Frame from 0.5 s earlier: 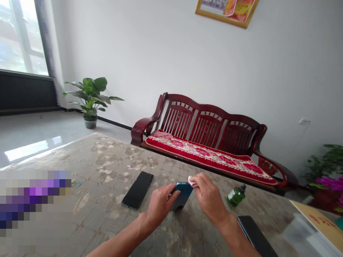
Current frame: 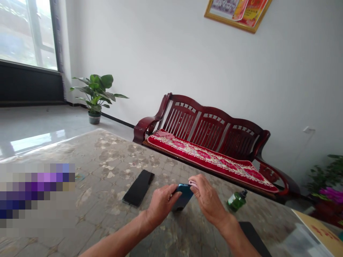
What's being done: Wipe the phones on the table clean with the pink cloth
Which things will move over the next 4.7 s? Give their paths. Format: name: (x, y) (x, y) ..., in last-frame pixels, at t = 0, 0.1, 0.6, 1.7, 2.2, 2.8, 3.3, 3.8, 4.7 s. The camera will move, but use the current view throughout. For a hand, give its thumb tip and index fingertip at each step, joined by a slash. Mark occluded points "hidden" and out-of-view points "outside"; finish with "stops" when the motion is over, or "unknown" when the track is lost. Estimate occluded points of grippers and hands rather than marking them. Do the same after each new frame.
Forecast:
small pink cloth: (192, 183) (194, 183) (198, 184) (195, 184) (192, 185) (193, 185) (194, 185) (189, 187) (198, 195)
right hand: (193, 186)/(189, 184) (195, 184)/(191, 182) (196, 182)/(195, 185) (195, 184)/(194, 187) (195, 183)/(191, 188) (191, 186)/(189, 189) (195, 183)/(192, 187) (191, 186)/(188, 189) (194, 194)/(193, 187)

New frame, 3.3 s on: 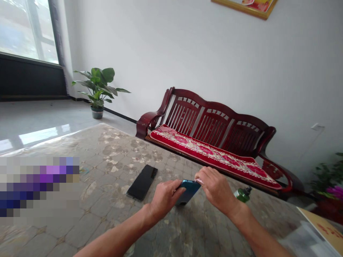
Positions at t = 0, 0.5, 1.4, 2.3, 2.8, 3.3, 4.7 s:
blue gradient smartphone: (188, 192) (187, 194) (188, 194) (180, 196) (182, 195) (182, 196) (187, 216)
small pink cloth: (198, 181) (193, 183) (202, 191) (188, 194) (196, 189) (199, 183) (187, 192)
left hand: (183, 187)/(179, 193) (183, 189)/(180, 194) (183, 189)/(181, 192) (178, 196)/(180, 195) (177, 194)/(177, 195) (175, 196)/(177, 190) (177, 240)/(186, 210)
right hand: (199, 179)/(196, 183) (196, 182)/(192, 185) (198, 190)/(197, 182) (189, 194)/(183, 189) (198, 193)/(191, 184) (200, 186)/(195, 178) (191, 193)/(184, 189)

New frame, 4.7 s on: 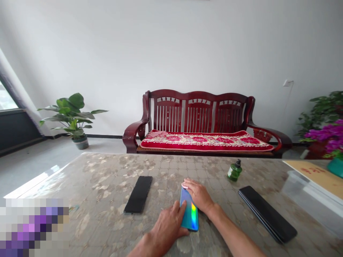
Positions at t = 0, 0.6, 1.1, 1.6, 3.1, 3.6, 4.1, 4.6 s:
small pink cloth: (185, 186) (187, 192) (187, 197) (183, 195) (185, 214) (182, 202) stops
right hand: (188, 187)/(182, 185) (191, 193)/(184, 191) (191, 200)/(182, 197) (186, 198)/(179, 197) (188, 215)/(182, 217) (184, 203)/(180, 205) stops

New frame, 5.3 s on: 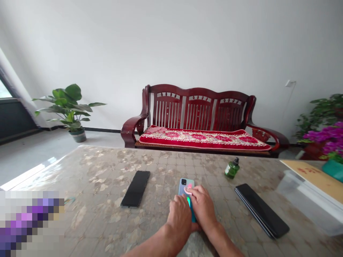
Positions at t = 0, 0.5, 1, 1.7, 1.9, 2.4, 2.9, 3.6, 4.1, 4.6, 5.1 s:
blue gradient smartphone: (188, 199) (182, 195) (176, 185) (179, 196) stops
small pink cloth: (189, 189) (189, 190) (194, 189) (188, 195) (187, 195) (186, 195) (185, 190) (179, 181) (177, 177) stops
left hand: (197, 226)/(185, 202) (183, 214)/(182, 195) (165, 199)/(170, 196) (169, 218)/(174, 191) (169, 220)/(174, 193) (172, 219)/(174, 196) (172, 221)/(177, 201) (174, 225)/(180, 210) stops
right hand: (192, 194)/(185, 191) (191, 191)/(186, 189) (197, 185)/(190, 184) (188, 191)/(184, 190) (188, 191)/(184, 191) (187, 191)/(183, 192) (188, 192)/(181, 190) (183, 184)/(177, 186) (179, 176)/(175, 181) stops

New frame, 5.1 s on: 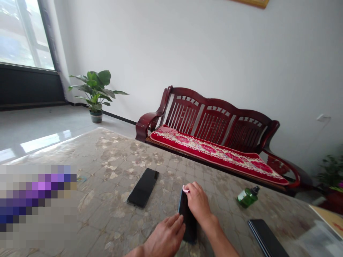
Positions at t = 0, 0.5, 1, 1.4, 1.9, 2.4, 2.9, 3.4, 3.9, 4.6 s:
small pink cloth: (185, 189) (183, 195) (183, 196) (185, 192) (186, 196) (189, 198) (190, 197) (186, 194) (184, 194) (183, 203)
right hand: (189, 190)/(185, 194) (189, 196)/(183, 199) (188, 196)/(183, 200) (189, 193)/(183, 196) (191, 196)/(186, 200) (193, 198)/(189, 203) (193, 197)/(189, 202) (189, 195)/(185, 200) (187, 195)/(183, 199) (187, 200)/(183, 204)

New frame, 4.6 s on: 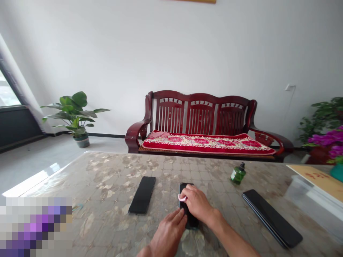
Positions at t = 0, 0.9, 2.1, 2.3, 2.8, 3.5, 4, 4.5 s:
small pink cloth: (182, 198) (187, 206) (184, 188) (183, 191) (184, 205) (184, 197) (187, 224) (191, 227)
left hand: (181, 228)/(189, 220) (185, 225)/(187, 226) (183, 232)/(189, 224) (184, 236)/(190, 228) (186, 235)/(190, 231) (187, 231)/(188, 236) (175, 209)/(195, 197) (180, 211)/(192, 195)
right hand: (185, 194)/(182, 198) (189, 201)/(186, 206) (187, 188)/(183, 191) (187, 190)/(182, 193) (187, 198)/(183, 204) (188, 195)/(185, 201) (191, 219)/(186, 227) (197, 220)/(191, 229)

